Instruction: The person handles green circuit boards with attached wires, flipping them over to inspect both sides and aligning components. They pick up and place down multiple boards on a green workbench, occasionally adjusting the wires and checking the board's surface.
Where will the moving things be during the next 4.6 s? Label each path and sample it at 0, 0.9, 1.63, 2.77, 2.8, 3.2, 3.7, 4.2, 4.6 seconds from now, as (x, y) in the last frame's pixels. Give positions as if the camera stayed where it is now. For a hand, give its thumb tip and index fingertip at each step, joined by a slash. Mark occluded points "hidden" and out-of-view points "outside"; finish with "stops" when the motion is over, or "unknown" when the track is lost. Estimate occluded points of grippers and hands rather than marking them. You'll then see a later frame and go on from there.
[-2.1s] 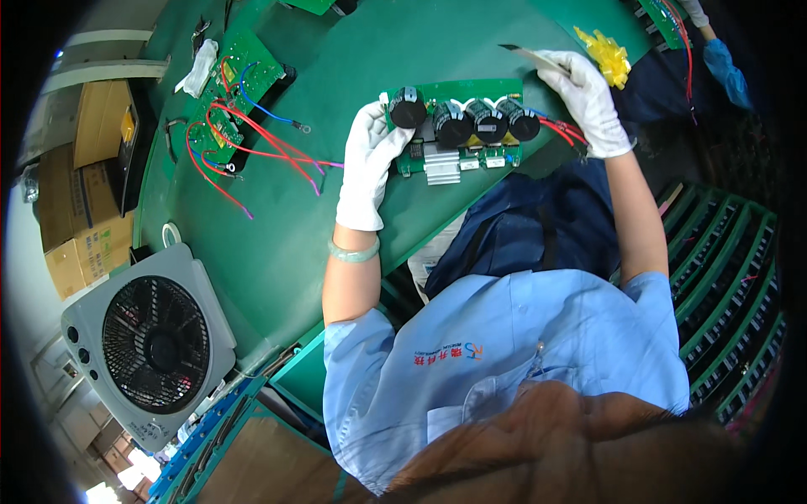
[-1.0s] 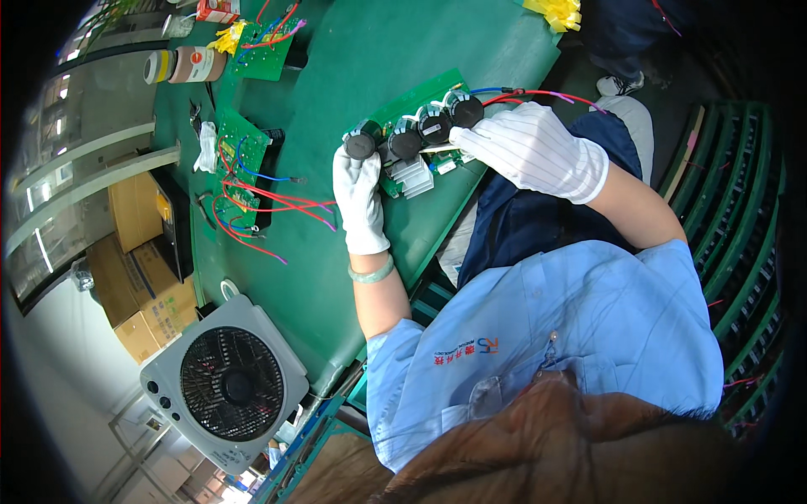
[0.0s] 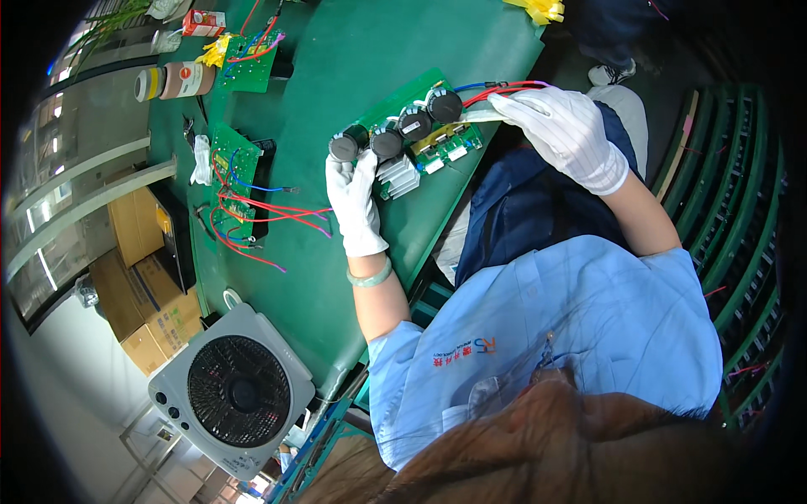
flat metal tweezers: (483, 116) (483, 119) (503, 113) (514, 140) (513, 141) (515, 128) (497, 122) stops
right hand: (528, 119)/(503, 99) (505, 128)/(498, 109) (529, 122)/(517, 102) (525, 152)/(517, 132) (524, 154)/(516, 134) (527, 132)/(504, 108) (530, 120)/(492, 105) (526, 118)/(493, 108) (522, 116)/(495, 106)

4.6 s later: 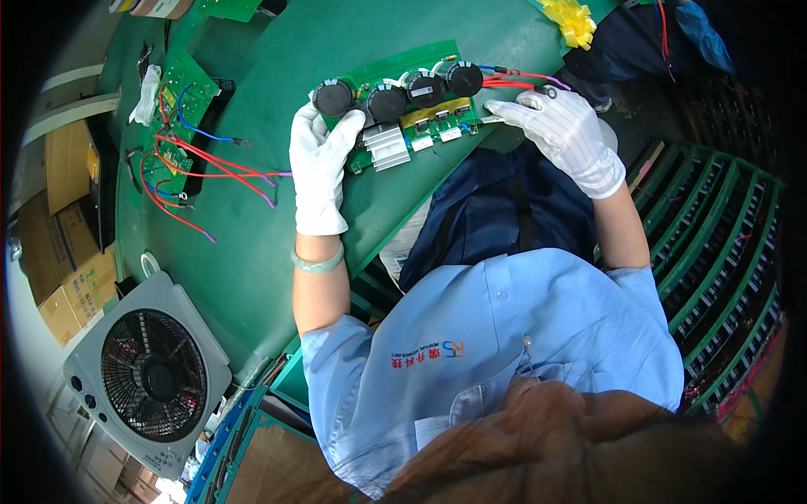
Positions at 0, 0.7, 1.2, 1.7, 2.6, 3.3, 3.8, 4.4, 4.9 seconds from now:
flat metal tweezers: (497, 120) (502, 132) (472, 129) (464, 130) (461, 128) (455, 128) (458, 131) (506, 111) (495, 191)
left hand: (358, 114)/(331, 94) (358, 110)/(333, 96) (361, 116)/(330, 97) (371, 117)/(335, 94) (375, 116)/(339, 93) (373, 113)/(342, 93) (374, 116)/(340, 93) (373, 114)/(340, 92) (364, 118)/(334, 98)
right hand: (523, 123)/(501, 105) (515, 140)/(505, 120) (515, 139)/(480, 110) (512, 137)/(470, 106) (510, 140)/(471, 108) (502, 144)/(468, 112) (503, 142)/(467, 110) (521, 118)/(509, 102) (523, 189)/(499, 170)

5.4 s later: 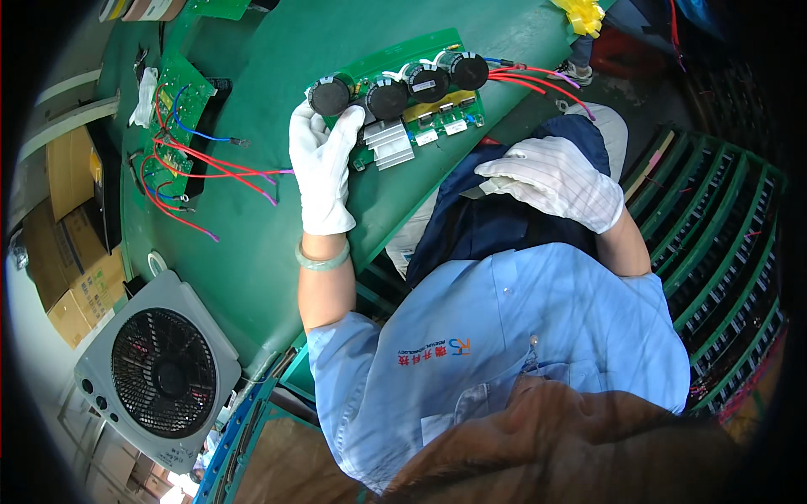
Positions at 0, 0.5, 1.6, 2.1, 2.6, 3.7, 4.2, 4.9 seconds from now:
flat metal tweezers: (485, 189) (464, 168) (476, 191) (492, 166) (493, 188) (499, 129) (494, 97) (490, 89)
left hand: (357, 110)/(328, 91) (359, 116)/(328, 94) (361, 121)/(325, 97) (379, 120)/(329, 94) (373, 119)/(327, 96) (373, 120)/(327, 98) (354, 114)/(319, 91) (353, 115)/(320, 92)
right hand: (511, 192)/(493, 170) (471, 157)/(458, 146) (493, 176)/(482, 168) (494, 161)/(480, 148) (502, 179)/(496, 165) (506, 139)/(516, 124) (518, 100)/(502, 86) (493, 92)/(492, 77)

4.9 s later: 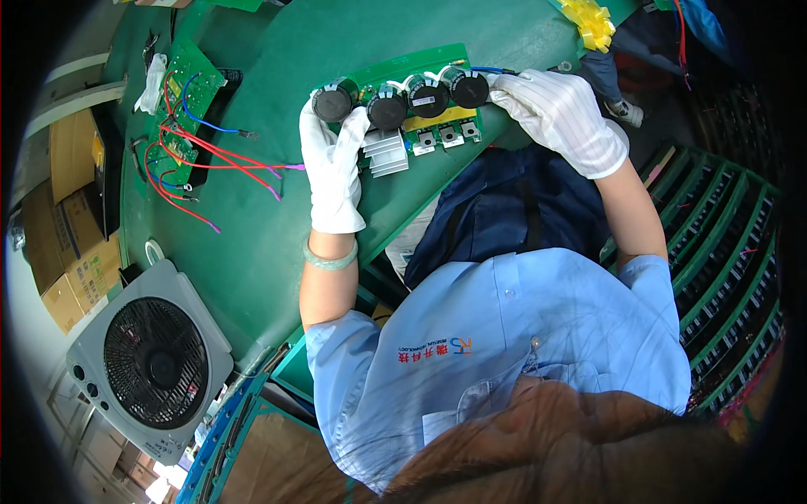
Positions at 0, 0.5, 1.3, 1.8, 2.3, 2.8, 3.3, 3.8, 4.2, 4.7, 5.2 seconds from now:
flat metal tweezers: (499, 97) hidden hidden hidden hidden hidden (480, 116) (497, 110) (474, 119) (480, 101) (512, 54)
strip of yellow tape: (439, 117) (435, 119) (595, 40) hidden hidden hidden hidden hidden hidden hidden hidden
left hand: (363, 114)/(331, 89) (362, 113)/(334, 88) (367, 108)/(336, 87) (371, 117)/(333, 92) (382, 125)/(336, 97) (371, 116)/(335, 94) (369, 109)/(340, 92) (376, 110)/(343, 91) unknown
right hand: (503, 100)/(502, 85) (478, 123)/(516, 121) (605, 49)/(641, 69) (513, 201)/(512, 189) (516, 177)/(520, 169) (526, 160)/(518, 142) (465, 133)/(468, 38) (470, 122)/(472, 48) (440, 142)/(464, 46) (451, 112)/(456, 42) (483, 63)/(464, 33)

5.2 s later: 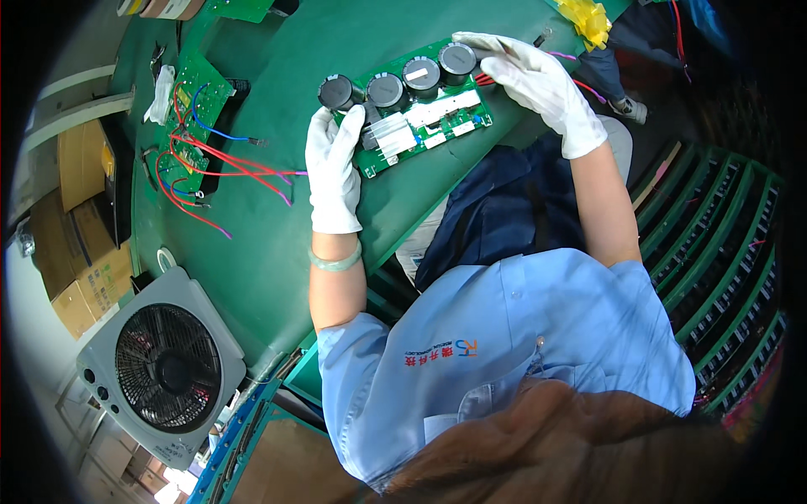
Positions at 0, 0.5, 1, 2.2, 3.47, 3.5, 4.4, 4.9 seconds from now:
green circuit board with black capacitors and wires: (415, 110) (408, 107) (409, 111) (411, 106) (437, 110) (437, 110) (445, 128) (442, 131)
flat metal tweezers: (511, 55) (512, 53) (510, 56) hidden hidden hidden (548, 149) (544, 154)
left hand: (361, 124)/(341, 99) (353, 126)/(332, 101) (347, 113)/(337, 99) (340, 113)/(352, 89) (348, 132)/(353, 121) (340, 123)/(337, 110) (386, 133)/(375, 105) (378, 137)/(369, 108)
right hand: (483, 66)/(463, 38) (483, 64)/(465, 40) (484, 72)/(466, 37) (482, 67)/(468, 38) (540, 136)/(539, 123) (546, 135)/(545, 120) (512, 149)/(536, 100) (509, 156)/(531, 101)

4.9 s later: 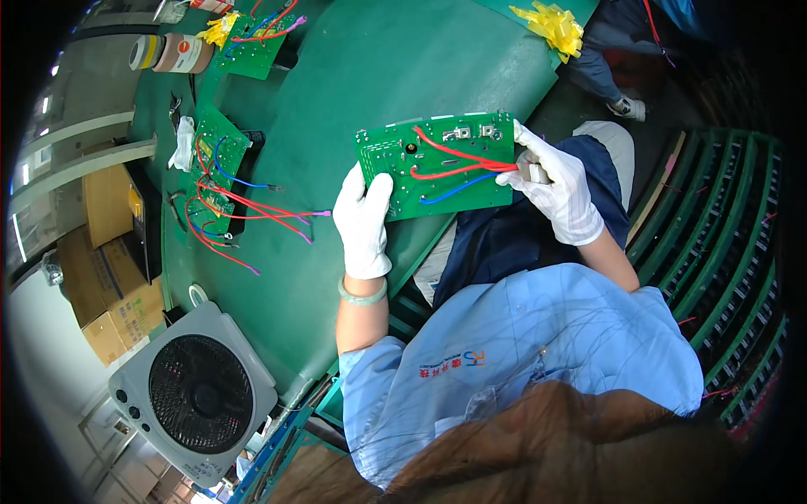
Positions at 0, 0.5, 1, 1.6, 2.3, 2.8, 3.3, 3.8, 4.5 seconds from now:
flat metal tweezers: (533, 173) (533, 168) (533, 166) (535, 169) (534, 161) (559, 174) (542, 230) (542, 216) (531, 208)
left hand: (382, 177)/(371, 150) (390, 183)/(380, 156) (389, 181)/(378, 155) (386, 183)/(377, 157) (382, 163)/(375, 144) (381, 161)/(373, 142) (372, 162)/(367, 144) (373, 172)/(364, 151) (376, 179)/(368, 155)
right hand: (501, 180)/(514, 124) (503, 177)/(515, 148) (503, 177)/(517, 152) (504, 181)/(515, 155) (505, 165)/(511, 140) (537, 161)/(526, 131) (520, 204)/(516, 178) (513, 215)/(524, 195) (502, 215)/(517, 200)

